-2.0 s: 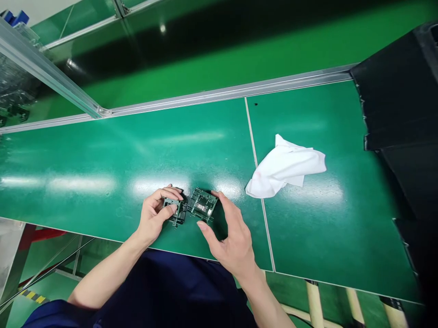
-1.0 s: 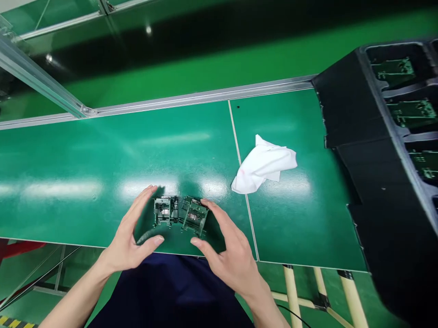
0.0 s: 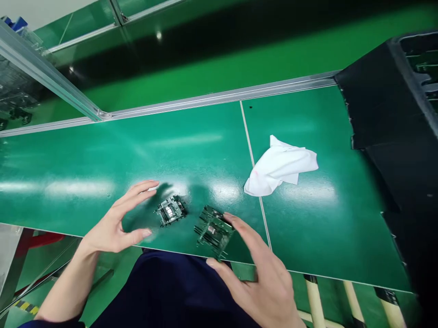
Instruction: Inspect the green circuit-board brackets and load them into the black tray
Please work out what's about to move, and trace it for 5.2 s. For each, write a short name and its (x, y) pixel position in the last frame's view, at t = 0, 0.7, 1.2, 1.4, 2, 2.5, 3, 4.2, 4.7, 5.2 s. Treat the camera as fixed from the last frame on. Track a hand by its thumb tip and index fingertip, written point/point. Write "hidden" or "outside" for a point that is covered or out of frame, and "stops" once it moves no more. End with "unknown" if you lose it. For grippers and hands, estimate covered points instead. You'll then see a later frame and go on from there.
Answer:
green circuit-board bracket: (171, 210) (173, 215) (162, 219) (162, 219) (167, 226) (175, 240) (166, 232) (149, 206) (127, 200) (126, 195)
green circuit-board bracket: (215, 231) (193, 220) (178, 229) (178, 229) (194, 230) (197, 235) (195, 235) (189, 212) (208, 212) (199, 180)
left hand: (152, 229)/(160, 191) (173, 229)/(170, 199) (164, 239)/(165, 200) (163, 239)/(163, 200) (170, 242)/(161, 202) (177, 258)/(172, 209) (168, 253)/(158, 212) (152, 221)/(148, 200) (113, 229)/(121, 228) (101, 194)/(121, 181)
right hand: (212, 251)/(233, 216) (187, 234)/(198, 201) (170, 243)/(180, 212) (170, 243)/(180, 214) (195, 255)/(208, 209) (207, 260)/(199, 207) (193, 264)/(209, 220) (194, 225)/(190, 207) (229, 270)/(204, 253) (222, 189)/(215, 159)

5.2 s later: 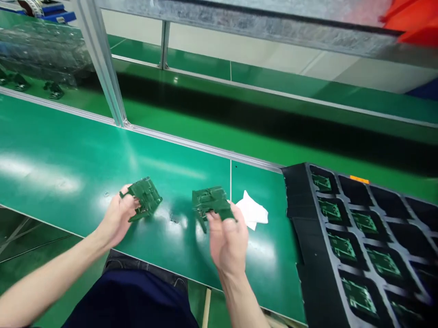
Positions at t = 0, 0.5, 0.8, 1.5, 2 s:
green circuit-board bracket: (144, 199) (161, 206) (155, 216) (157, 218) (155, 204)
green circuit-board bracket: (212, 206) (210, 212) (189, 212) stops
white wiping cloth: (252, 211) (252, 211) (252, 211) (193, 226) hidden
left hand: (134, 192)/(139, 185) (146, 204)/(155, 196) (155, 239)/(150, 203) (151, 222)/(142, 221) (158, 217)/(146, 193)
right hand: (227, 216)/(222, 196) (222, 220)/(215, 202) (207, 224)/(226, 201) (152, 244)/(167, 222) unknown

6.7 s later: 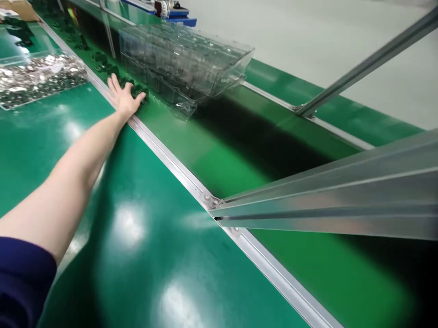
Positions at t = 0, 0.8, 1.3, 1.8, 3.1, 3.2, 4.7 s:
green circuit-board bracket: (127, 85) (142, 144) outside hidden hidden hidden hidden
green circuit-board bracket: (140, 93) (149, 159) outside hidden hidden hidden hidden
left hand: (145, 96)/(132, 90) (156, 167)/(144, 153) outside unknown

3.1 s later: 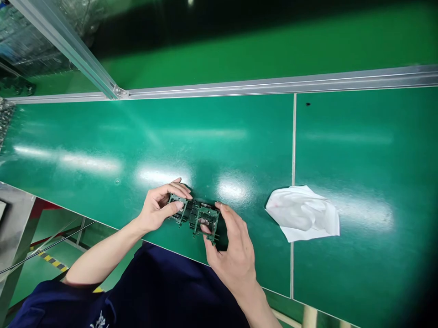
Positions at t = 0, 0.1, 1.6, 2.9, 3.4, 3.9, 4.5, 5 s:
white wiping cloth: (303, 213) (303, 213) (179, 188) (253, 174) (235, 152) (258, 203) stops
green circuit-board bracket: (179, 209) (180, 210) (169, 216) (176, 211) stops
green circuit-board bracket: (206, 221) (206, 223) (208, 233) (208, 233) (208, 233) (208, 233) (211, 236) (210, 237)
left hand: (184, 204)/(184, 200) (185, 205)/(183, 202) (178, 223)/(183, 199) (156, 227)/(165, 167) (165, 215)/(200, 203) (214, 260)/(200, 213) (210, 256)/(199, 219) (210, 256)/(199, 220)
right hand: (210, 223)/(225, 204) (211, 225)/(224, 204) (181, 205)/(187, 202) (264, 187)/(262, 181) (237, 144)/(224, 140) (241, 216)/(239, 195) (205, 226)/(199, 218) (206, 228)/(201, 219)

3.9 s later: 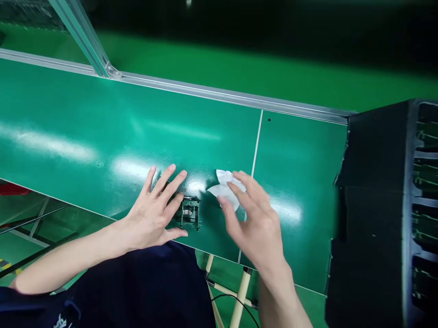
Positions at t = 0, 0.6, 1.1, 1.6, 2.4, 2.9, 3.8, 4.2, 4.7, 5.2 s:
white wiping cloth: (228, 189) (229, 188) (229, 188) (229, 188) (229, 188) (229, 188) (229, 188) (229, 185) (167, 217) (182, 215)
green circuit-board bracket: (164, 190) (164, 190) (164, 190) (164, 190) (164, 190) (164, 190) (159, 189) (155, 185) (154, 197) (156, 206)
green circuit-board bracket: (190, 212) (191, 212) (190, 213) (190, 213) (210, 232) (206, 237) (179, 196) (183, 193) (183, 193) hidden
left hand: (190, 232)/(183, 194) (187, 229)/(182, 199) (187, 229)/(181, 200) (185, 226)/(182, 201) (196, 228)/(212, 203) (199, 223)/(206, 215) (157, 202)/(163, 171) (154, 197)/(155, 170) (153, 215)/(156, 183) (158, 225)/(157, 186)
right hand: (217, 196)/(217, 180) (187, 204)/(183, 197) (188, 205)/(184, 199) (187, 207)/(185, 197) (194, 249)/(233, 217) (192, 250)/(235, 234) (170, 209)/(188, 180) (224, 194)/(230, 179) (171, 212)/(168, 215) (180, 207)/(182, 217)

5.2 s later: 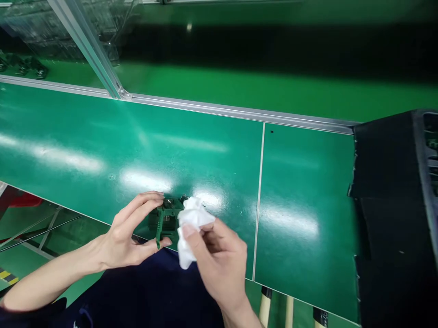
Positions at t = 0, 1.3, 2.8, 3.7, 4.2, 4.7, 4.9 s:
white wiping cloth: (192, 229) (235, 193) (186, 205) (179, 205) (182, 206) (261, 188) (265, 190)
green circuit-board bracket: (166, 220) (157, 213) (159, 210) (158, 207) (161, 209) (159, 203) (161, 206)
green circuit-board bracket: hidden (178, 223) hidden hidden hidden (196, 210) (196, 210)
left hand: (168, 238)/(168, 200) (158, 230)/(158, 192) (163, 219)/(162, 192) (165, 221)/(163, 195) (163, 219)/(158, 192) (158, 218)/(154, 187) (160, 218)/(159, 189)
right hand: (189, 221)/(191, 231) (178, 228)/(182, 202) (185, 223)/(178, 216) (171, 233)/(162, 232) (179, 235)/(173, 232) (244, 231)/(262, 209) (199, 232)/(216, 196)

